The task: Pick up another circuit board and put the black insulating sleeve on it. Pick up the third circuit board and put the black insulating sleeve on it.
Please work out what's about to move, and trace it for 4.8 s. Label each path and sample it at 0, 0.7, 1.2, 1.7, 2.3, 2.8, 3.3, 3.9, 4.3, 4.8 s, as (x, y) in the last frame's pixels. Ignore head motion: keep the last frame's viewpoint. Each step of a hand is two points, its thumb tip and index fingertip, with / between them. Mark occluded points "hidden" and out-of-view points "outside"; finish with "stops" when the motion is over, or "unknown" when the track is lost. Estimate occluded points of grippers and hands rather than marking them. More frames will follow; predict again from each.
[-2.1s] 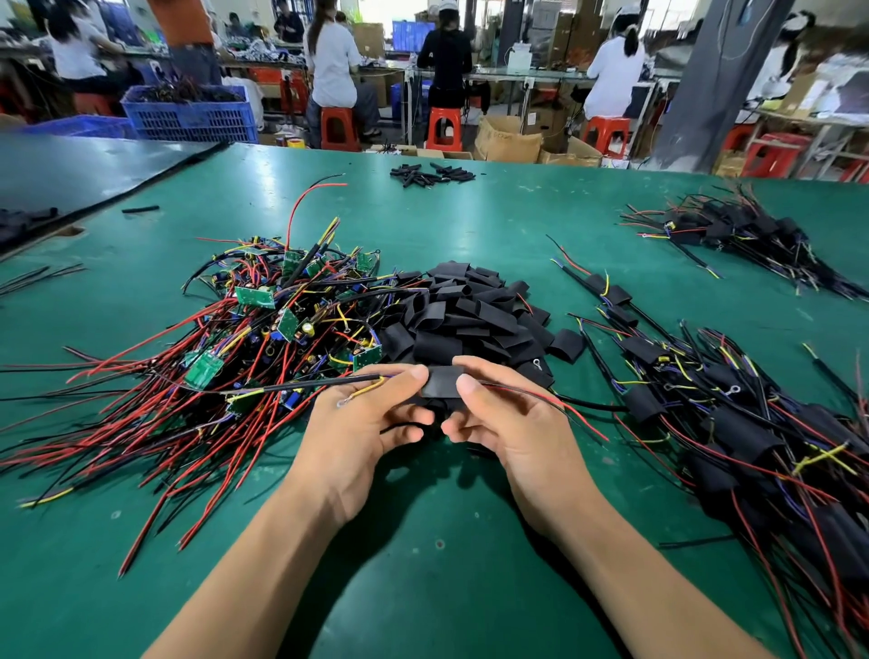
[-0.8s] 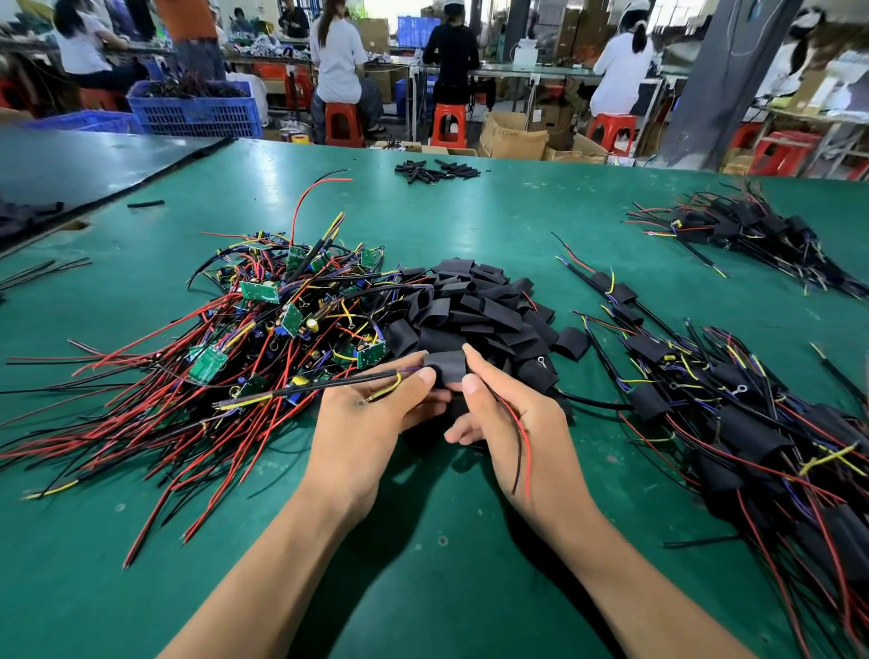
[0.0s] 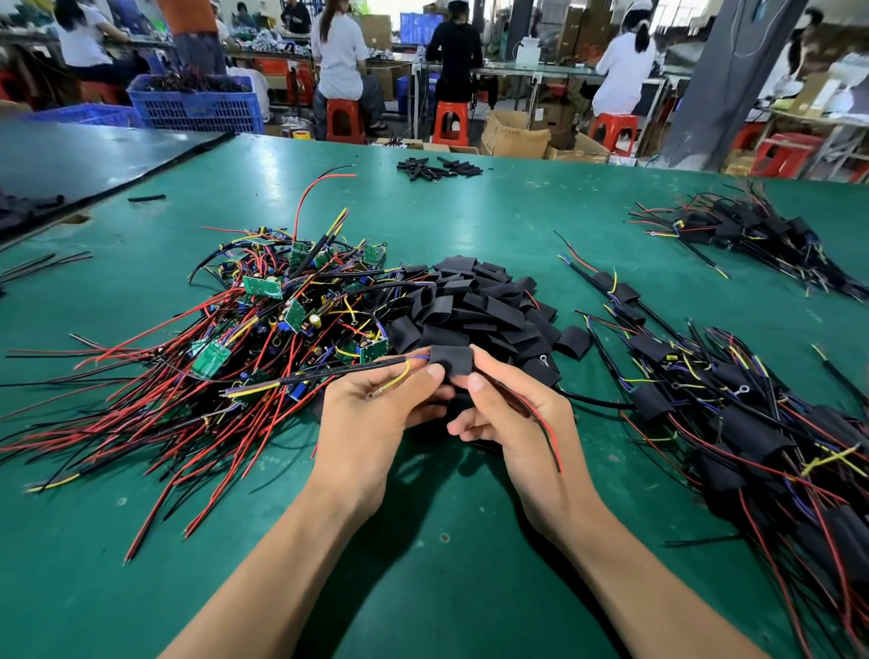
wired circuit board in black sleeve: (451, 360) (452, 375) (610, 344) (652, 348) stops
green circuit board with wires: (373, 349) (373, 349) (373, 349) (371, 354) (380, 336) (515, 348) (487, 365) (451, 369) (429, 356) (395, 366)
left hand: (435, 372)/(441, 367) (427, 367)/(438, 379) (422, 354)/(431, 373) (351, 359)/(351, 361) (373, 342)/(374, 343) (465, 386)/(442, 306) (448, 361)/(466, 362) (412, 355)/(429, 373) (379, 339)/(400, 353) (433, 377)/(438, 371)
right hand: (473, 378)/(464, 345) (457, 379)/(441, 413) (621, 354)/(593, 357) (578, 349)/(561, 358) (486, 366)/(481, 366) (503, 357)/(505, 336) (491, 369)/(455, 360) (519, 347)/(488, 361) (521, 342)/(489, 366) (505, 351)/(476, 360)

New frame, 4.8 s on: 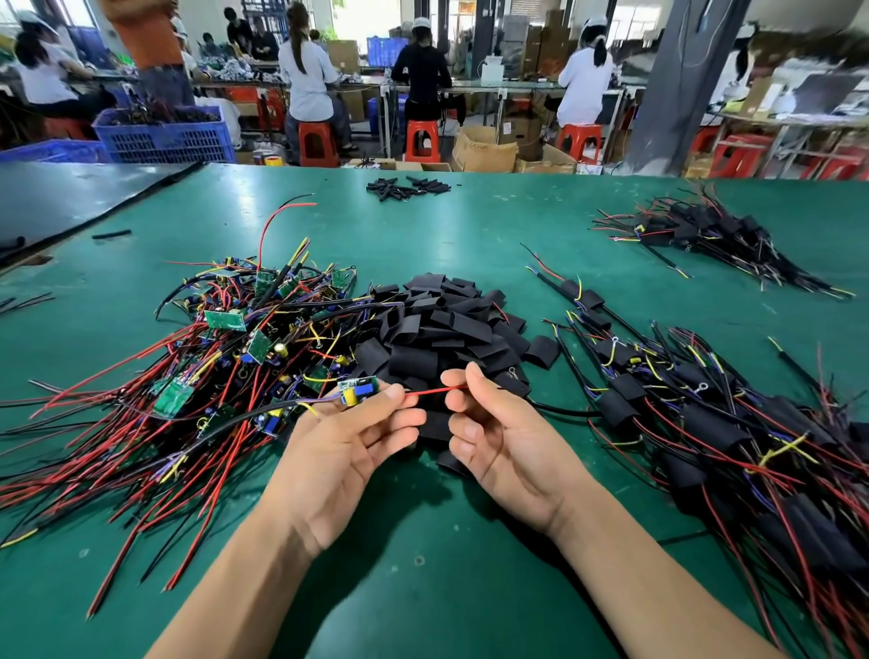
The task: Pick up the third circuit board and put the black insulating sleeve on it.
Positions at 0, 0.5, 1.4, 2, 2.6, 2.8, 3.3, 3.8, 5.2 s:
green circuit board with wires: (357, 391) (345, 393) (323, 392) (330, 394) (318, 387) (334, 386) (384, 399) (361, 394) (297, 383)
black insulating sleeve: hidden hidden hidden (491, 391) (507, 370) (486, 369) (438, 402) (423, 397) (481, 359)
left hand: (398, 399)/(404, 392) (385, 397)/(388, 395) (359, 389)/(363, 391) (365, 394)/(362, 396) (356, 384)/(358, 386) (374, 388)/(369, 383) (426, 414)/(412, 394) (406, 408)/(399, 407) (343, 377)/(351, 370)
right hand: (467, 368)/(440, 379) (462, 382)/(460, 381) (502, 370)/(497, 378) (465, 403)/(479, 366) (541, 358)/(526, 350) (514, 358)/(496, 350) (454, 383)/(447, 375) (414, 430)/(422, 375) (492, 361)/(490, 369)

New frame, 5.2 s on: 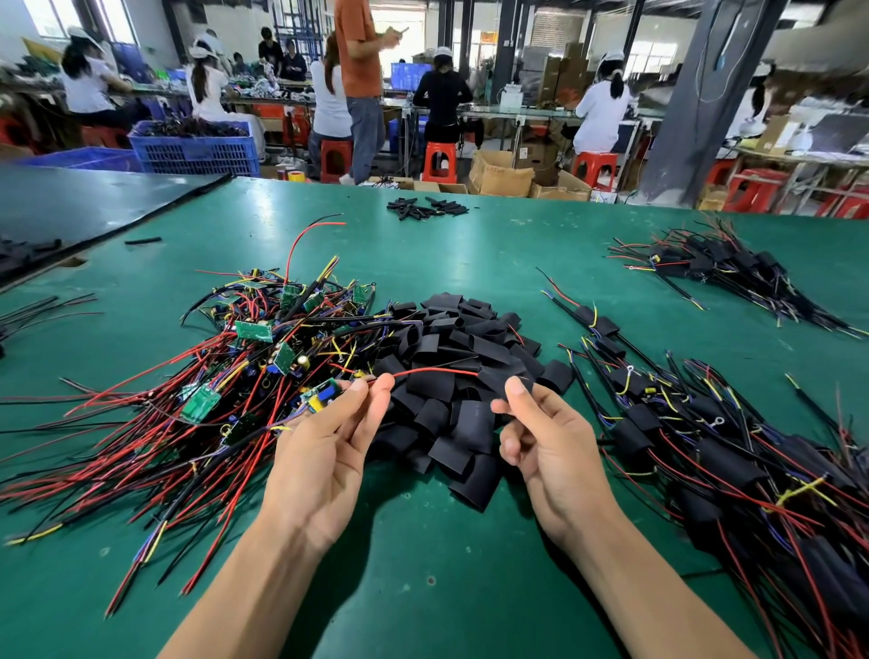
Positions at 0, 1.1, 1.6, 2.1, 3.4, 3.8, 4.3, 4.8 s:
green circuit board with wires: (320, 395) (321, 396) (335, 397) (407, 410) (439, 382) (447, 399) (439, 403) (438, 402)
black insulating sleeve: (500, 382) (505, 395) (482, 402) (471, 404) (511, 403) (516, 398) (483, 401) (481, 399)
left hand: (364, 392)/(371, 385) (363, 393)/(370, 386) (380, 399)/(386, 393) (439, 418)/(456, 423) (431, 430)/(424, 382) (433, 421)/(431, 408) (421, 418)/(422, 403) (423, 421)/(426, 406)
right hand: (510, 384)/(507, 391) (511, 385)/(521, 407) (490, 401)/(484, 403) (471, 410)/(470, 401) (505, 396)/(509, 407) (510, 392)/(518, 405) (483, 396)/(488, 406) (483, 400)/(480, 404)

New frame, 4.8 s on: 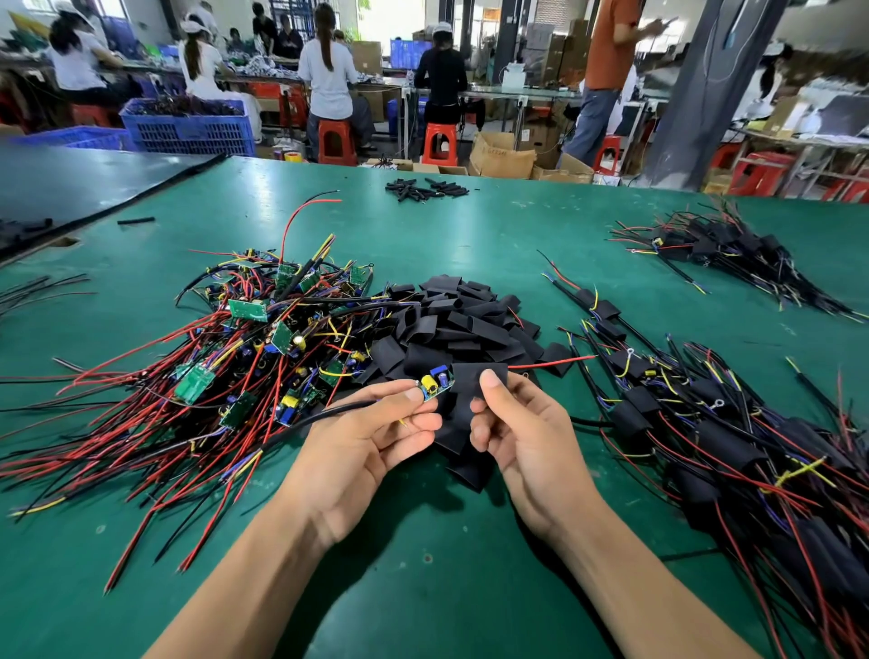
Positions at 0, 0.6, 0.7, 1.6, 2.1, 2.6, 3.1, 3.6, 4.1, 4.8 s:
green circuit board with wires: (436, 382) (433, 385) (433, 386) (438, 393) (442, 393) (442, 399) (441, 391) (454, 398) (444, 408) (625, 370)
black insulating sleeve: (479, 379) (469, 381) (468, 382) (454, 390) (462, 387) (446, 398) (441, 391) (456, 398) (444, 408) (625, 370)
left hand: (420, 401)/(423, 386) (419, 404)/(425, 394) (420, 405)/(426, 396) (421, 397)/(422, 392) (423, 399)/(434, 395) (422, 404)/(421, 392) (409, 396)/(410, 387) (431, 403)/(426, 396) (429, 414)/(413, 401) (405, 394)/(405, 391)
right hand: (482, 380)/(479, 384) (474, 385)/(464, 387) (474, 383)/(464, 385) (457, 390)/(440, 389) (465, 387)/(451, 396) (448, 401)/(432, 392) (474, 385)/(458, 379) (465, 390)/(468, 389) (445, 402)/(447, 425) (635, 370)/(590, 373)

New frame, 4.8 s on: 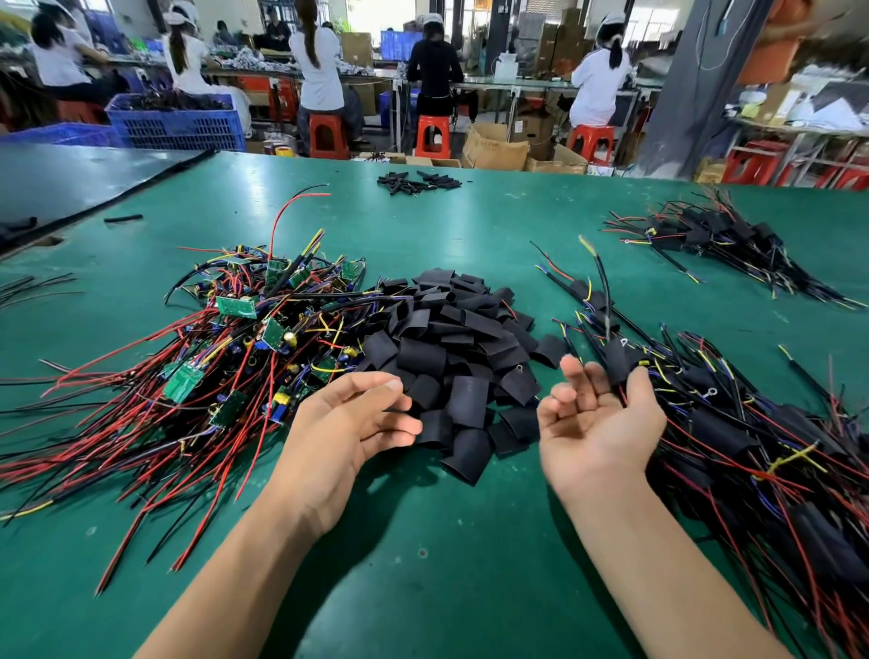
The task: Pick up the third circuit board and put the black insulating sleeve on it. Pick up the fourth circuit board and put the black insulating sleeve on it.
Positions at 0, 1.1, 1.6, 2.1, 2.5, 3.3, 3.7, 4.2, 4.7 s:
green circuit board with wires: (618, 360) (628, 383) stops
black insulating sleeve: (618, 360) (628, 383) stops
green circuit board with wires: (272, 334) (272, 334) (272, 334) (272, 334) (308, 322) (306, 316) (328, 278) (413, 212) (441, 382)
left hand: (397, 389)/(398, 386) (346, 389)/(307, 349) (355, 377)/(336, 341) (316, 361)/(267, 327) (367, 373)/(307, 309) (381, 399)/(395, 411) (326, 399)/(356, 339) (314, 376)/(326, 333) (414, 381)/(431, 382)
right hand: (629, 360)/(584, 364) (470, 385)/(471, 393) (468, 386)/(467, 397) (462, 390)/(460, 403) (462, 390)/(460, 402) (311, 313)/(322, 314) (342, 276)/(336, 293) (424, 190)/(394, 200) (446, 360)/(418, 363)

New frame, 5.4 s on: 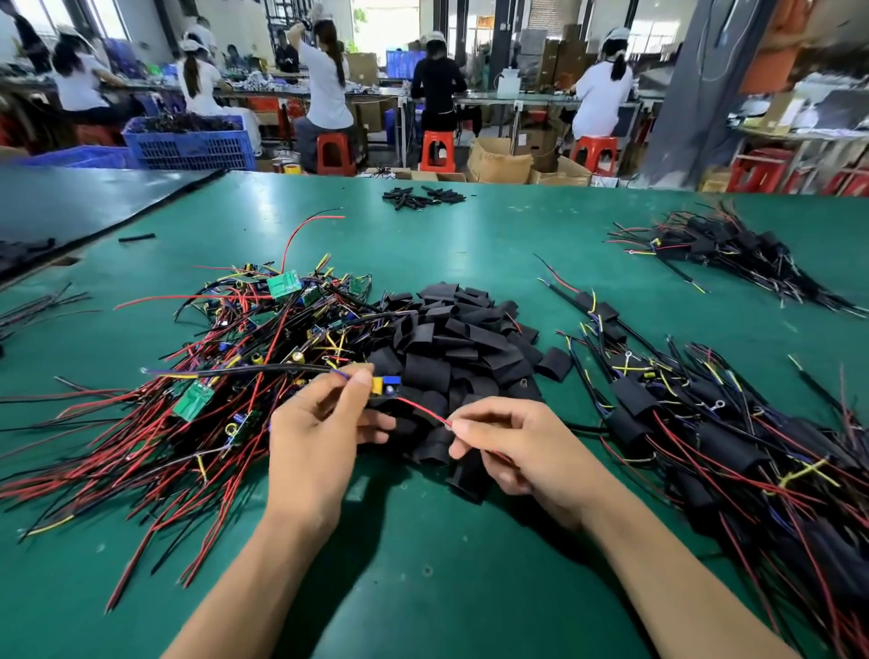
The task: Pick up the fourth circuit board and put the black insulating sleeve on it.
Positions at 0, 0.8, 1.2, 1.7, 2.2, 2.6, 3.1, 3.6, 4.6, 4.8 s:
green circuit board with wires: (383, 386) (372, 373) (364, 379) (407, 388) (405, 396) (382, 385) (373, 377) stops
black insulating sleeve: hidden (475, 419) (480, 413) (465, 384) (463, 395) (514, 370) (552, 356) (543, 365) (541, 361) (528, 363)
left hand: (365, 375)/(380, 382) (361, 371)/(370, 381) (363, 375)/(376, 390) (402, 386)/(416, 394) (401, 389)/(414, 403) (377, 378)/(389, 392) (365, 376)/(367, 390) (369, 375)/(365, 386) (363, 374)/(364, 381) (361, 372)/(362, 379)
right hand: (455, 424)/(446, 424) (489, 387)/(508, 369) (467, 423)/(482, 393) (468, 404)/(488, 379) (463, 394)/(486, 386) (534, 345)/(550, 335) (569, 335)/(591, 331) (559, 342)/(586, 335) (549, 348)/(547, 343) (543, 350)/(547, 344)

